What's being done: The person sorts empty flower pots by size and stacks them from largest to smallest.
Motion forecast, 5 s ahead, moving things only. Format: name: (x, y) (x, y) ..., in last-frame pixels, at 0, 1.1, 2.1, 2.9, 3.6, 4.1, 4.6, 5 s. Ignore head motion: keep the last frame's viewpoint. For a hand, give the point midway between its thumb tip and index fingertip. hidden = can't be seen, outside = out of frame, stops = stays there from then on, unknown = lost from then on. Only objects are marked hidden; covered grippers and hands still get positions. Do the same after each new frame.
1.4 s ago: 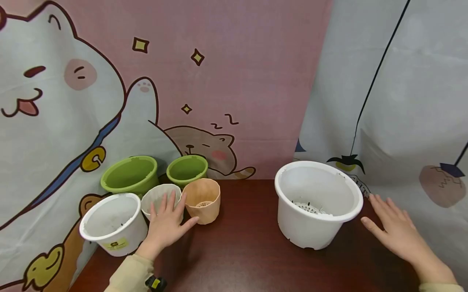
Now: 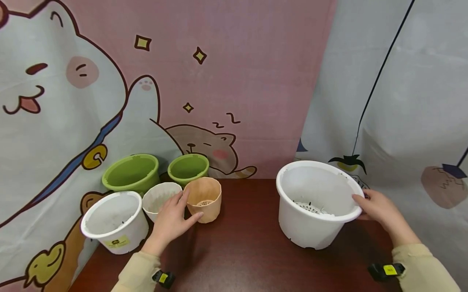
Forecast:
large white flower pot: (316, 205) (301, 205) (277, 204) (260, 206) (255, 208) stops
left hand: (200, 201) (195, 195) (183, 184) (177, 178) (170, 173) (162, 175) (154, 177) (153, 178)
right hand: (362, 195) (347, 193) (318, 191) (302, 194) (295, 195) stops

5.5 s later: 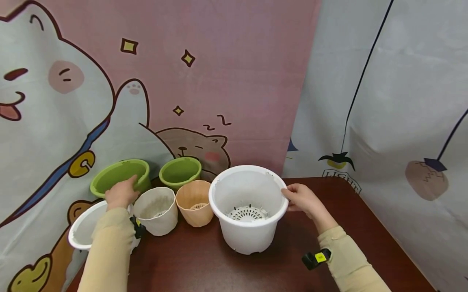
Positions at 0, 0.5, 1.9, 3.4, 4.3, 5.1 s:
larger green flower pot: (122, 182) (123, 182) (126, 181) (123, 165) (141, 150) (170, 144)
left hand: (142, 184) (139, 189) (136, 186) (119, 167) (135, 155) (160, 152)

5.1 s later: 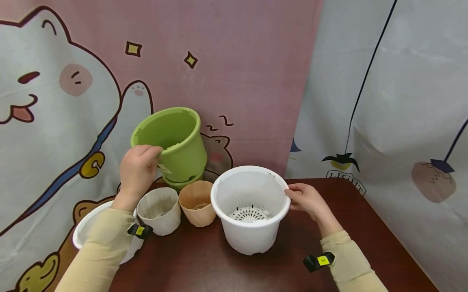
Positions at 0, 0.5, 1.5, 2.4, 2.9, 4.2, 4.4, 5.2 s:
larger green flower pot: (172, 144) (185, 140) (217, 145) (241, 164) (245, 174) (249, 194) stops
left hand: (163, 152) (174, 151) (203, 155) (226, 172) (230, 181) (238, 203) (238, 204) (242, 210)

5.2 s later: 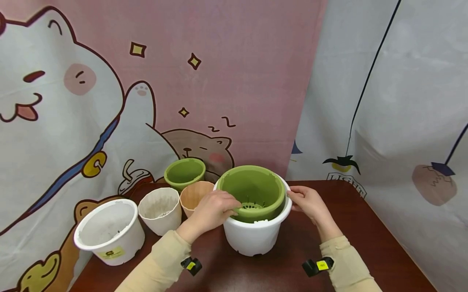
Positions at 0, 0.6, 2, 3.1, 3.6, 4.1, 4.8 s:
left hand: (244, 211) (244, 214) (232, 206) (209, 189) (203, 181) (193, 177) (190, 175)

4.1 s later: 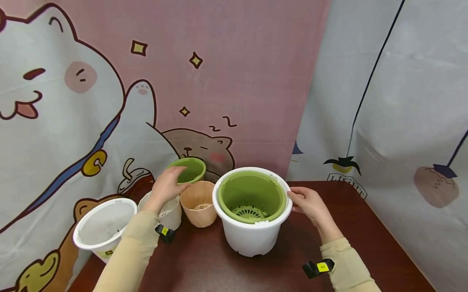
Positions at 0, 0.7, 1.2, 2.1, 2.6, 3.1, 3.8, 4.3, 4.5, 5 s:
left hand: (193, 176) (190, 175) (189, 178) (189, 181) (188, 183) (189, 186) (188, 187) (188, 184) (189, 181) (188, 179)

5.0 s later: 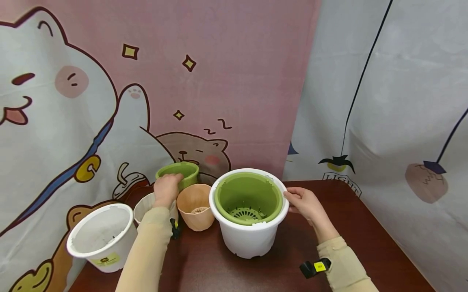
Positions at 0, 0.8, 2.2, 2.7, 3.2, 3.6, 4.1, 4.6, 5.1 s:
smaller green flower pot: (179, 177) (179, 172) (188, 155) (193, 150) (200, 146) (210, 146) (226, 150) (238, 158) (245, 168)
left hand: (184, 181) (179, 175) (182, 159) (187, 155) (192, 152) (200, 153) (215, 157) (227, 166) (234, 175)

